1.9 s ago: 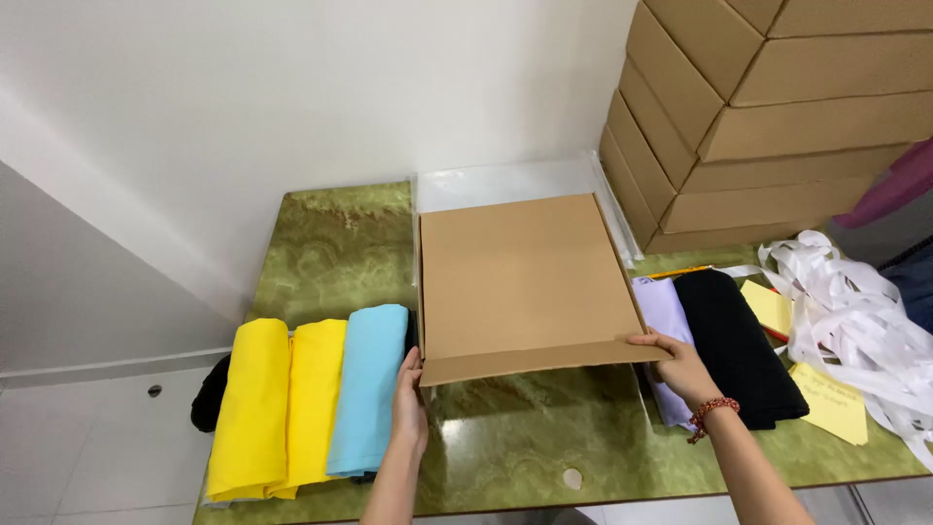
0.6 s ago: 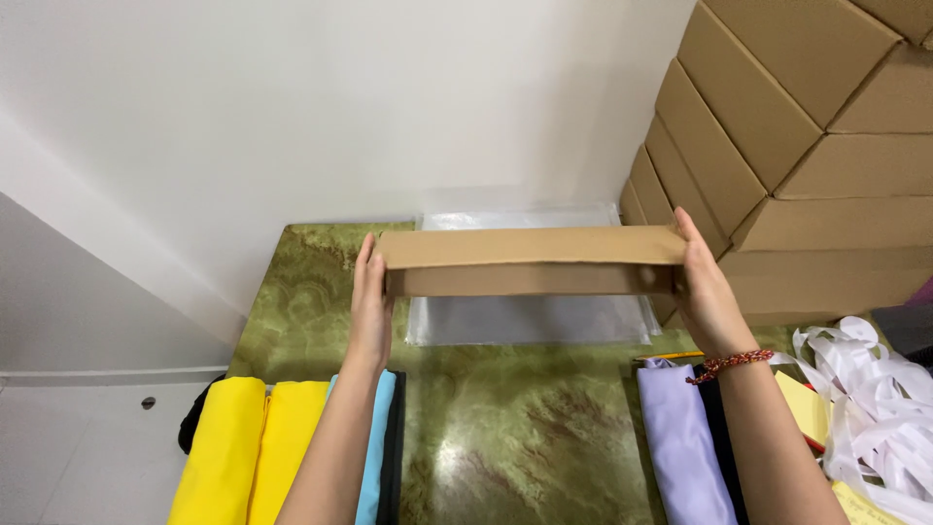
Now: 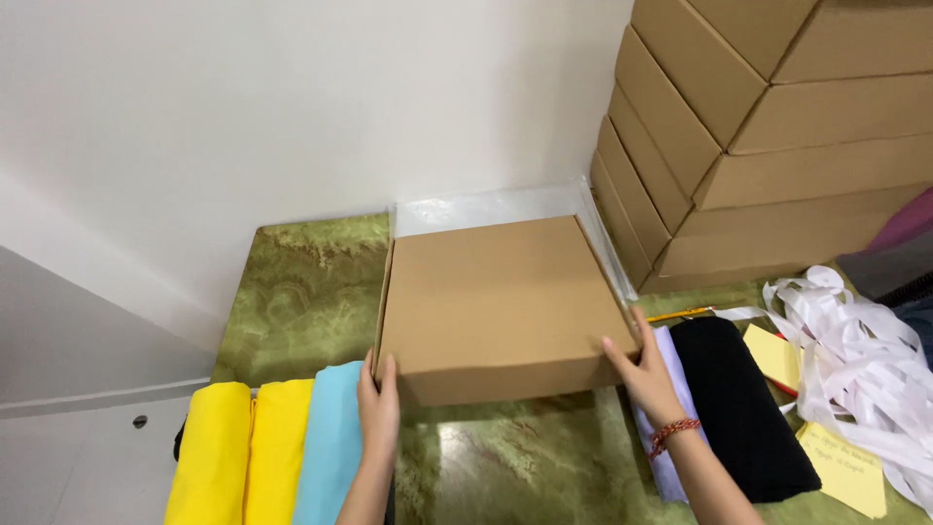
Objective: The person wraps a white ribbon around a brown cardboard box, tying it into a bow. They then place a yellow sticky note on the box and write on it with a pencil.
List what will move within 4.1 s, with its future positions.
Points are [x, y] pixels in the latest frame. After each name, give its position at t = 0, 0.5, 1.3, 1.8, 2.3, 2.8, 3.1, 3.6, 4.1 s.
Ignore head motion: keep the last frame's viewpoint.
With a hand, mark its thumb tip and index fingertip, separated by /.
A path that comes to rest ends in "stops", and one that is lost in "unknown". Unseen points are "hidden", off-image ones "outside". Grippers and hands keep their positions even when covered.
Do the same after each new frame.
brown cardboard box: [504, 306] [499, 325] stops
white ribbon strip: hidden hidden [830, 410] [823, 388] [738, 398] [605, 377] [510, 424] [377, 480] [462, 425]
left hand: [387, 359]/[372, 351] [484, 433]/[459, 396] [772, 438]/[779, 431] [818, 368]/[804, 369] [719, 296]/[729, 303] [513, 291]/[545, 296] [408, 324]/[441, 304] [245, 292]/[272, 264] [377, 282]/[395, 272]
right hand: [606, 342]/[631, 307] [630, 437]/[649, 401] [835, 429]/[823, 425] [834, 424]/[804, 411] [744, 444]/[737, 439] [594, 439]/[597, 389] [436, 454]/[439, 390] [391, 497]/[381, 512] [466, 438]/[463, 453]

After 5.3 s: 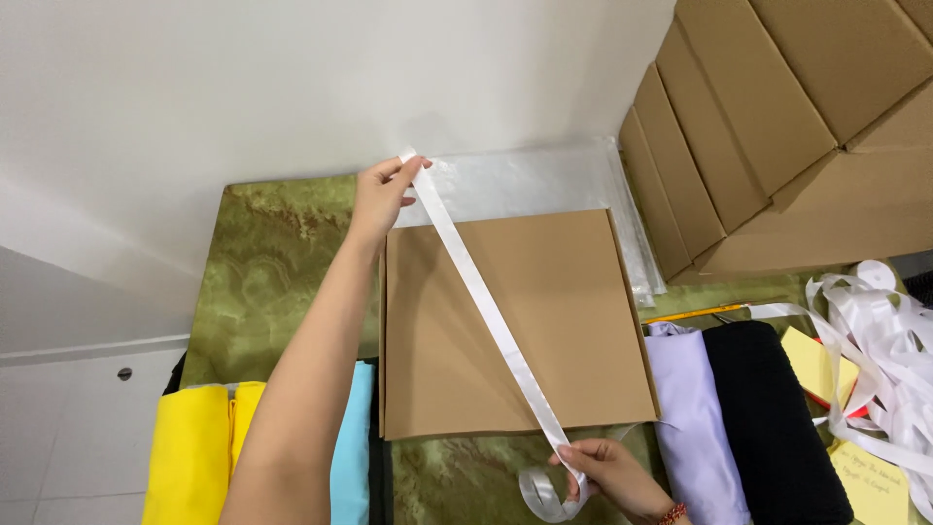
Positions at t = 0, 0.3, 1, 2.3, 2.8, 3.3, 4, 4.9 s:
brown cardboard box: [513, 321] [513, 321] [513, 321] [508, 332] [513, 315] [525, 314] [631, 427] [530, 385]
white ribbon strip: [532, 394] [530, 387] [485, 405] [456, 518] [471, 522] outside [426, 300] [467, 208]
left hand: [420, 158]/[432, 169] [455, 205]/[449, 225] [374, 200]/[381, 208] [294, 337]/[305, 321] [407, 377]/[370, 343] [405, 366]/[373, 342] [401, 243]/[426, 229] [461, 220]/[484, 202]
right hand: [560, 448]/[549, 468] [545, 456]/[534, 465] [526, 469]/[531, 483] [605, 429]/[580, 444] [582, 380]/[579, 416] [601, 367]/[594, 382] [781, 492]/[757, 460] [646, 427]/[639, 428]

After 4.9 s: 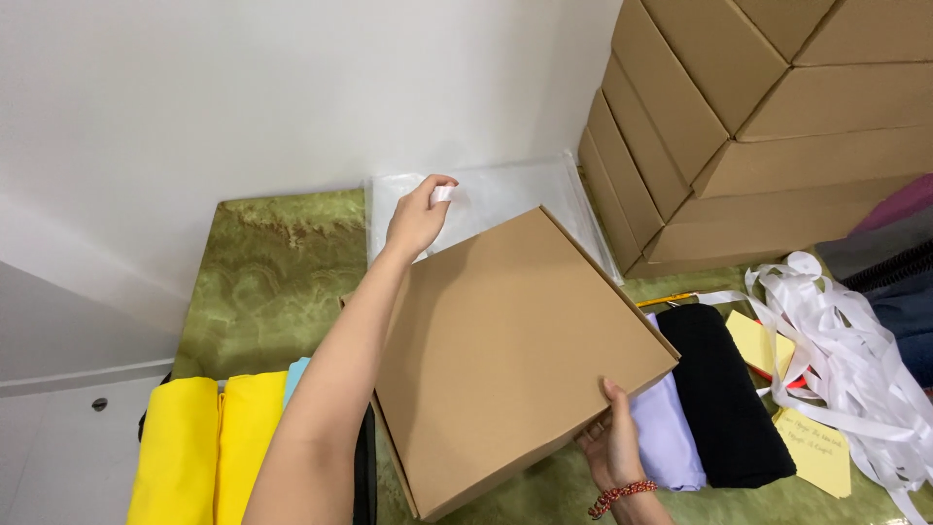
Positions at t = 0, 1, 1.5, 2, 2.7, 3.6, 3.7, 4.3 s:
brown cardboard box: [503, 357] [480, 324] [473, 305] [471, 280] [467, 268] [478, 276] [474, 276] [479, 311]
white ribbon strip: [442, 195] [460, 327] [441, 314] [471, 345] [451, 371] [492, 367] [490, 365] [520, 420]
left hand: [436, 205]/[456, 190] [534, 430]/[516, 366] [466, 379]/[507, 349] [444, 343]/[486, 291] [446, 341]/[474, 265] [460, 345]/[494, 283] [461, 351]/[493, 285] [459, 392]/[523, 363]
right hand: [605, 383]/[600, 389] [555, 347]/[564, 369] [550, 311]/[558, 334] [506, 390]/[515, 375] [460, 424]/[492, 385] [560, 470]/[562, 444] [565, 461]/[567, 446] [579, 513]/outside

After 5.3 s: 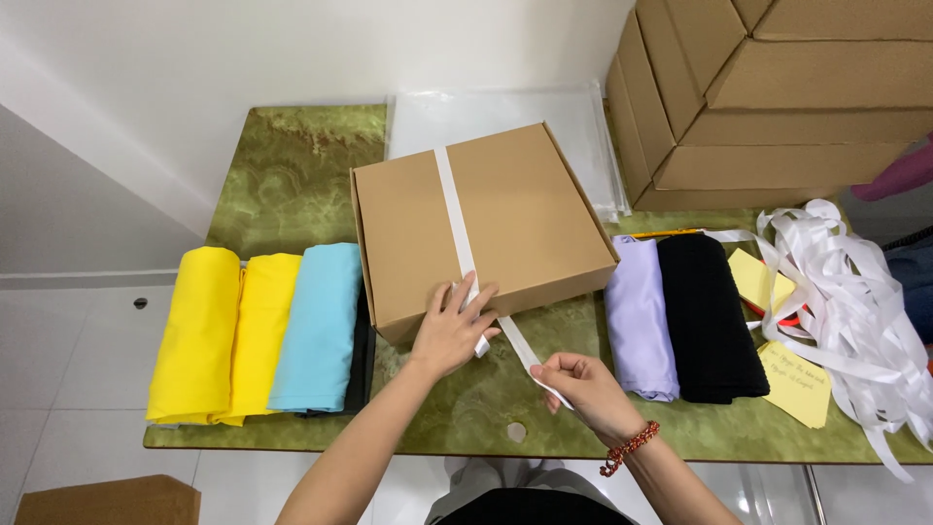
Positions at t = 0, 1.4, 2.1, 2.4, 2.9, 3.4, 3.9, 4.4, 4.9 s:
white ribbon strip: [466, 262] [464, 267] [468, 261] [470, 258] [478, 258] [478, 260] [469, 252] [463, 247] [488, 262]
left hand: [499, 328]/[490, 314] [501, 341]/[502, 324] [486, 323]/[494, 292] [516, 337]/[506, 304] [471, 367]/[511, 306] [477, 240]/[473, 245] [472, 240]/[465, 237] [464, 242]/[450, 223] [470, 303]/[493, 267]
right hand: [531, 368]/[548, 393] [524, 366]/[524, 372] [483, 250]/[487, 252] [476, 248]/[474, 257] [473, 247]/[472, 254] [465, 248]/[470, 253] [471, 237]/[476, 248] [498, 343]/[508, 354] [517, 369]/[517, 388]

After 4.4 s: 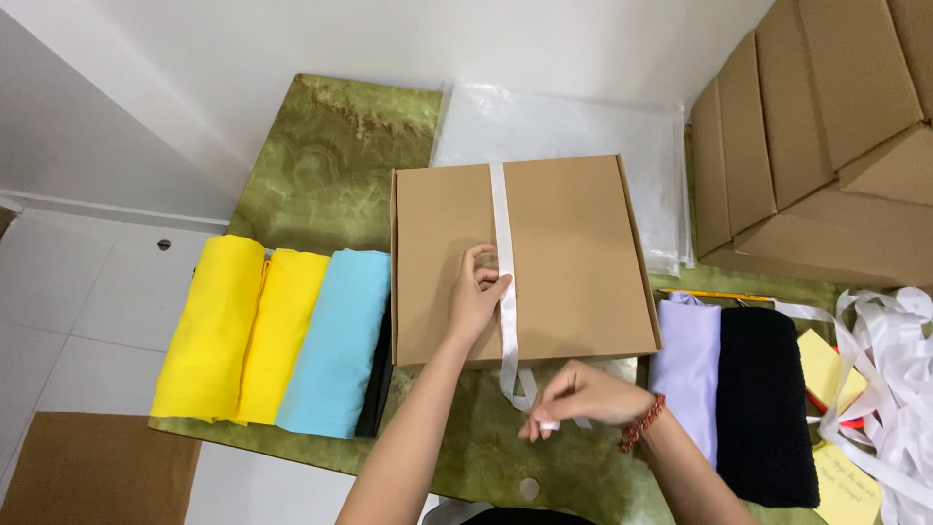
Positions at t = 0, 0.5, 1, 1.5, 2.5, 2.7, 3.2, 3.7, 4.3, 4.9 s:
white ribbon strip: [507, 292] [530, 305] [529, 307] [531, 307] [525, 275] [514, 259] [500, 257] [500, 253] [497, 263] [490, 259]
left hand: [507, 278]/[495, 253] [502, 343]/[534, 311] [502, 341]/[531, 310] [501, 339]/[531, 309] [527, 367]/[525, 312] [506, 326]/[514, 309] [497, 310]/[477, 282] [508, 267]/[505, 272] [496, 262]/[511, 273] [490, 265]/[510, 274]
right hand: [534, 421]/[542, 434] [544, 433]/[540, 452] [535, 467]/[541, 493] [525, 485]/[534, 512] [535, 257]/[518, 243] [523, 242]/[506, 224] [491, 226]/[497, 203] [486, 230]/[494, 209] [502, 266]/[493, 249] [490, 250]/[489, 241]

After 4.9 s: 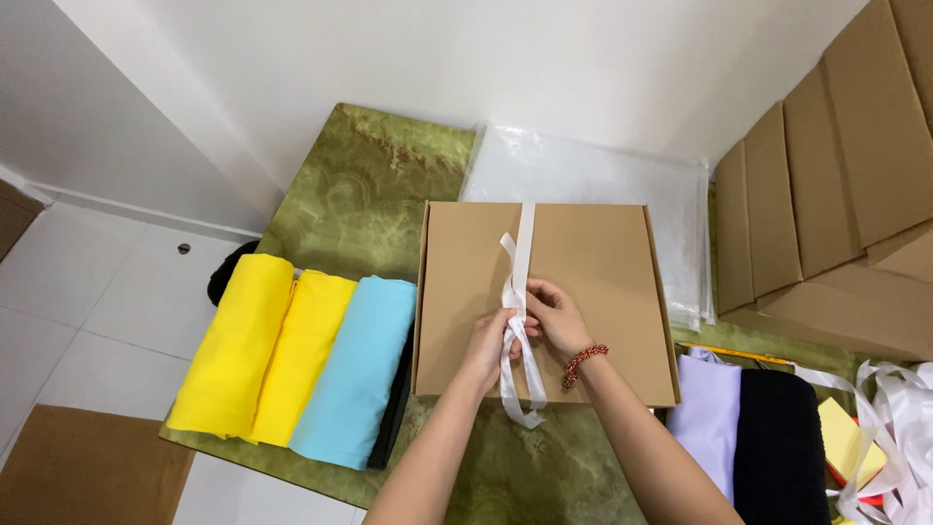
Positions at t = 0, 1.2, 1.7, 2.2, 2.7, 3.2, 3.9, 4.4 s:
white ribbon strip: [516, 303] [542, 316] [551, 304] [553, 301] [551, 315] [544, 326] [540, 342] [561, 301]
left hand: [515, 310]/[534, 320] [561, 308]/[549, 323] [525, 297]/[517, 300] [523, 299]/[521, 294] [551, 384]/[536, 379] [547, 425]/[532, 419] [552, 436]/[536, 432] [487, 313]/[493, 331]
right hand: [516, 294]/[516, 285] [553, 331]/[539, 302] [558, 295]/[559, 299] [558, 291]/[558, 291] [549, 289]/[547, 286] [539, 318]/[540, 314] [541, 327]/[540, 322] [576, 278]/[578, 275]

